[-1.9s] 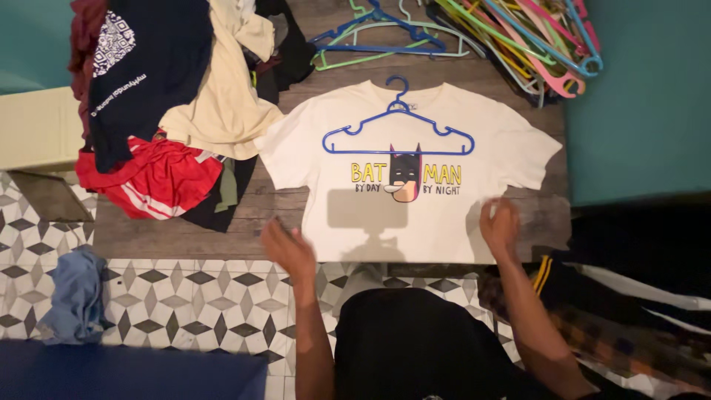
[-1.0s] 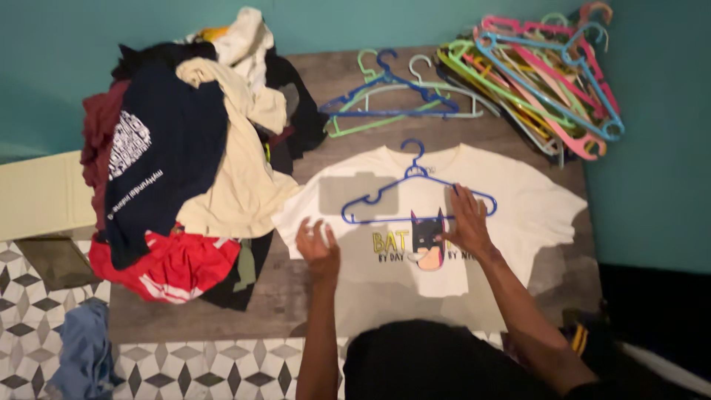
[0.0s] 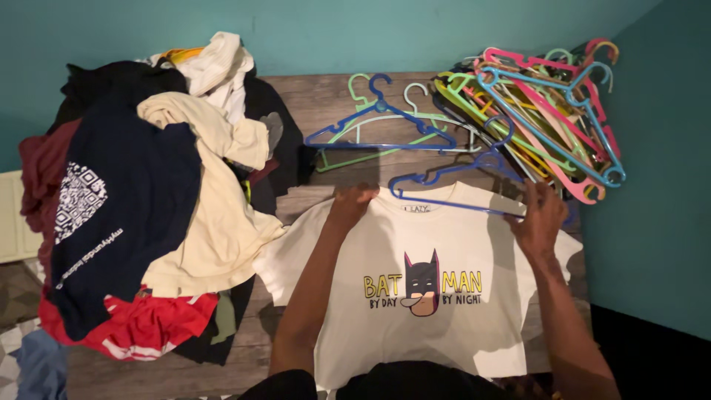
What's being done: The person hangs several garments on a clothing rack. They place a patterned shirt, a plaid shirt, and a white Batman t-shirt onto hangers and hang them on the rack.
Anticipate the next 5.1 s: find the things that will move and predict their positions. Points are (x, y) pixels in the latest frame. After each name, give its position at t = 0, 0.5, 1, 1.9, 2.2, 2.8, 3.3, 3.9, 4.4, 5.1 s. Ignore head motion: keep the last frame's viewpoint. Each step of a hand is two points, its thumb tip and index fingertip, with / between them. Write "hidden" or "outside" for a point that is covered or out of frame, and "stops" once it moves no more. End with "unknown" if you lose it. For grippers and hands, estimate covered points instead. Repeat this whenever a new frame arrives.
dark blue plastic hanger: (480, 181) (440, 177) (405, 187) (411, 184) (408, 183) (400, 191) (404, 193) (414, 180) stops
left hand: (366, 198)/(374, 193) (375, 194)/(377, 188) (383, 184)/(388, 178) (430, 215)/(428, 169) (430, 213)/(439, 167) (419, 218)/(429, 179) (429, 211)/(432, 196) (400, 195)/(400, 178) (297, 320)/(280, 307) (293, 254)/(272, 238)
right hand: (503, 219)/(524, 182) (468, 207)/(472, 166) (428, 221)/(427, 175) (432, 216)/(440, 203) (444, 216)/(439, 198) (471, 205)/(465, 198) (462, 196)/(457, 186) (491, 194)/(495, 189) (502, 320)/(525, 301) (533, 272)/(569, 253)

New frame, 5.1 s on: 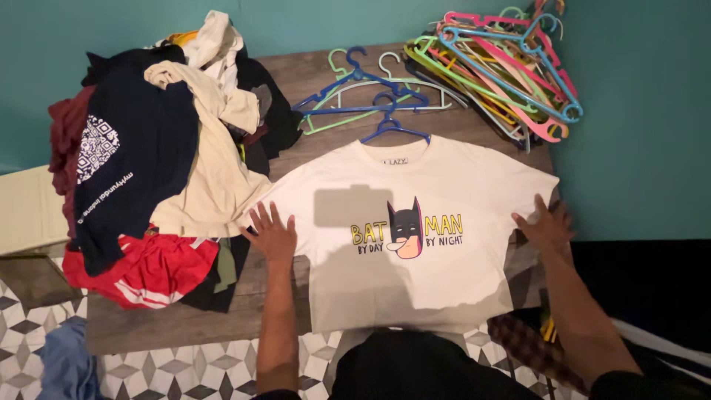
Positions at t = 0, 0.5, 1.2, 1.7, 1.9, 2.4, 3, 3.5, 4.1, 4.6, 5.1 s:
white Batman t-shirt: (404, 229) (404, 229) (410, 241) (410, 261) (409, 267) (408, 265) (415, 276) (416, 273) (419, 275) (417, 273) (419, 304)
dark blue plastic hanger: (392, 136) (392, 136) (392, 136) (398, 167) (399, 173) (394, 172) (400, 185) (403, 185) (403, 188) (405, 179) (424, 193)
left hand: (292, 219)/(271, 206) (315, 294)/(299, 283) (332, 340)/(318, 340) (328, 366)/(320, 364) (319, 358)/(314, 356) (283, 298)/(274, 301) (288, 257)/(281, 247) (286, 255)/(268, 245) (330, 244)/(317, 227) (327, 243)/(316, 227) (357, 226)/(347, 208)
right hand: (513, 218)/(544, 197) (502, 263)/(511, 250) (512, 319)/(514, 316) (506, 332)/(513, 327) (504, 346)/(513, 335) (534, 252)/(547, 250) (521, 230)/(534, 212) (496, 207)/(515, 186) (421, 193)/(422, 178) (431, 177)/(422, 167) (456, 196)/(451, 189)

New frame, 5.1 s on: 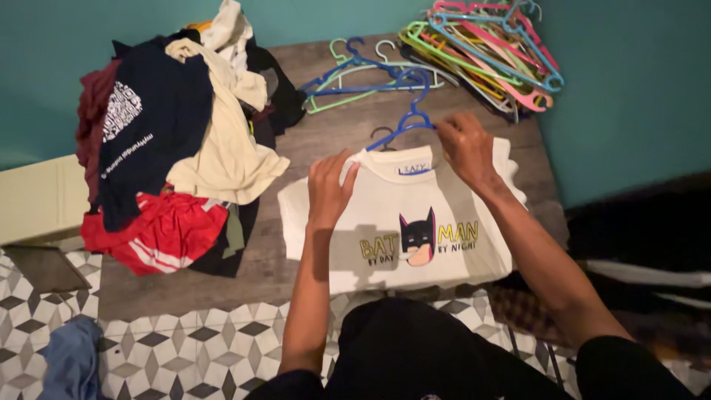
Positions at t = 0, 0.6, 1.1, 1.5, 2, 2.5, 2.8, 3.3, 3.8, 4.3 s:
white Batman t-shirt: (413, 231) (417, 313) (374, 356) (352, 399) outside outside outside outside outside outside
dark blue plastic hanger: (413, 133) (426, 220) (385, 277) (320, 336) (337, 376) outside outside outside outside outside
left hand: (356, 164)/(346, 149) (347, 251)/(344, 247) (297, 353)/(294, 351) outside outside outside (283, 392)/(278, 376) outside/(365, 375) (371, 362)/(380, 357) (392, 386)/(397, 380)
right hand: (441, 134)/(436, 126) (467, 238)/(474, 212) (512, 324)/(508, 301) (526, 370)/(522, 359) outside/(455, 381) outside outside outside outside outside

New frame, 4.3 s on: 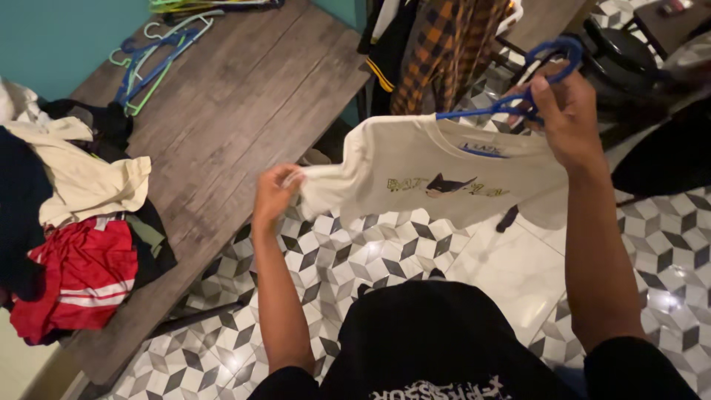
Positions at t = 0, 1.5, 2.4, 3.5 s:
white Batman t-shirt: (452, 181) (522, 207) (488, 127) (549, 15)
dark blue plastic hanger: (509, 113) (525, 182) (503, 98) outside
left hand: (303, 185)/(303, 179) (499, 188)/(499, 183) (468, 104)/(467, 101) (529, 25)/(521, 10)
right hand: (537, 79)/(531, 81) (530, 172)/(528, 170) (530, 104)/(533, 93) outside

